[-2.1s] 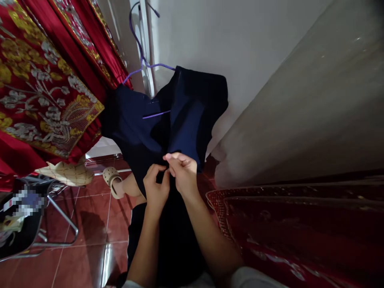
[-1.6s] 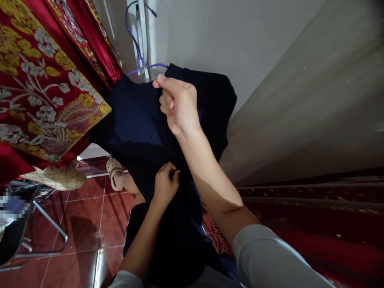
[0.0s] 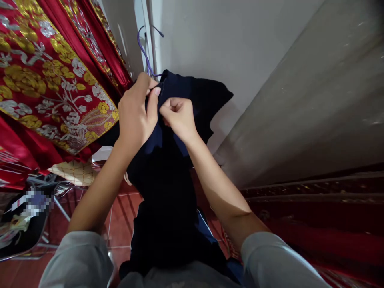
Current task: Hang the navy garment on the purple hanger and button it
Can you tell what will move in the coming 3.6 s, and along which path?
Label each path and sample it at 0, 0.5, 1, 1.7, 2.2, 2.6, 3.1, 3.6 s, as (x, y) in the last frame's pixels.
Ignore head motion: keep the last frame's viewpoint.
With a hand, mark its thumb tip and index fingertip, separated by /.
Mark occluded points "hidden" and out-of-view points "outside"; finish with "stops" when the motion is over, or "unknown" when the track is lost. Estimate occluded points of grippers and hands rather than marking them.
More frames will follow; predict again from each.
navy garment: (167, 150) (170, 150) (164, 154) (177, 159) (161, 174) (165, 159) (169, 154) (168, 153)
purple hanger: (149, 72) (149, 72) (149, 72) (149, 72) (149, 72) (149, 72) (148, 77) (149, 81)
left hand: (158, 90)/(158, 97) (170, 96)/(162, 101) (136, 71)/(136, 80) (148, 143)/(146, 147) unknown
right hand: (155, 102)/(165, 114) (164, 86)/(169, 109) (155, 108)/(163, 117) (158, 162)/(159, 154) (165, 141)/(165, 140) (176, 113)/(184, 116) (184, 110)/(198, 110) (184, 111)/(192, 111)

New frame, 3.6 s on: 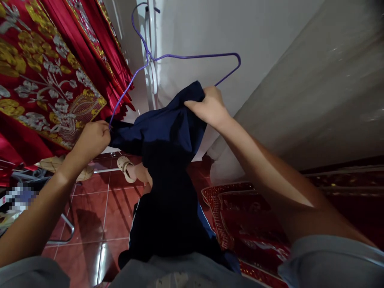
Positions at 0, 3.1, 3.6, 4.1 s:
navy garment: (167, 148) (161, 177) (150, 124) (158, 126)
purple hanger: (151, 64) (132, 136) (184, 43) (151, 34)
left hand: (108, 132)/(109, 139) (154, 114)/(151, 117) unknown
right hand: (185, 103)/(194, 104) (158, 136)/(153, 105) (187, 111)/(201, 85) (202, 99)/(206, 51)

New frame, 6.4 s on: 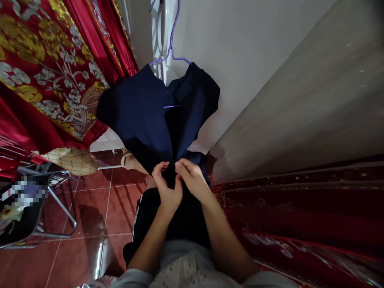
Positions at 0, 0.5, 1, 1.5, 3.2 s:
navy garment: (165, 132) (174, 132) (178, 137) (186, 139) (182, 131)
left hand: (175, 174)/(162, 164) (171, 163)/(171, 165) (171, 154)/(173, 152) (163, 61)/(153, 73) (134, 118)/(130, 120)
right hand: (177, 162)/(179, 171) (175, 158)/(174, 163) (179, 81)/(180, 89) (172, 112)/(175, 116) (175, 150)/(171, 148)

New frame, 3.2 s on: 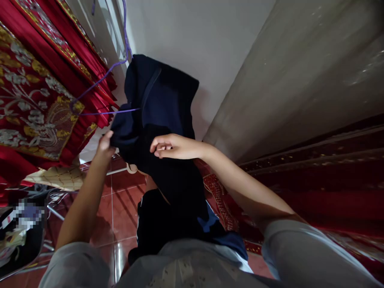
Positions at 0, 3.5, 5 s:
navy garment: (165, 132) (158, 164) (156, 134)
purple hanger: (126, 62) (93, 104) (121, 63)
left hand: (114, 127)/(111, 130) (95, 87)/(124, 95) (157, 155)/(150, 160)

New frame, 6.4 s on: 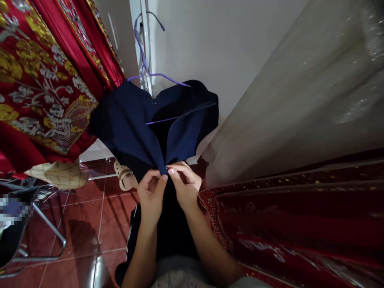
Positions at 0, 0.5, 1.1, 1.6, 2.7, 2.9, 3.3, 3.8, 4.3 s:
navy garment: (161, 140) (171, 139) (157, 146) (161, 148) (155, 148) (162, 145) (171, 154) (160, 172) (160, 174)
left hand: (168, 175)/(165, 176) (183, 180)/(180, 185) (182, 181)/(178, 188) (156, 115)/(153, 104) unknown
right hand: (168, 170)/(165, 169) (188, 167)/(186, 172) (153, 78)/(160, 88) (158, 94)/(161, 99) (156, 140)/(161, 147) (158, 154)/(166, 158) (152, 173)/(149, 159) (158, 158)/(157, 164) (165, 136)/(156, 130)

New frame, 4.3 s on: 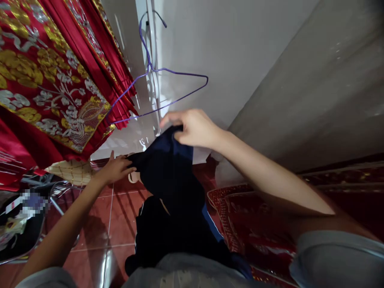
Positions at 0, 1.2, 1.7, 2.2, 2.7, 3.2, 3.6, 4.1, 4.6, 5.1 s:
navy garment: (168, 172) (180, 134) (180, 131) (184, 113) (152, 172) (159, 136) (161, 150) (169, 137) (173, 139) (169, 136)
purple hanger: (152, 75) (153, 71) (152, 73) (133, 62) (120, 136) (179, 55) (164, 70) stops
left hand: (135, 170)/(132, 172) (125, 95)/(124, 102) (115, 103)/(119, 104) (115, 99)/(121, 100) (146, 126)/(143, 130) (112, 137)/(132, 133) (137, 174)/(135, 173) (122, 181)/(115, 177) (176, 183)/(181, 180) (172, 183)/(174, 184)

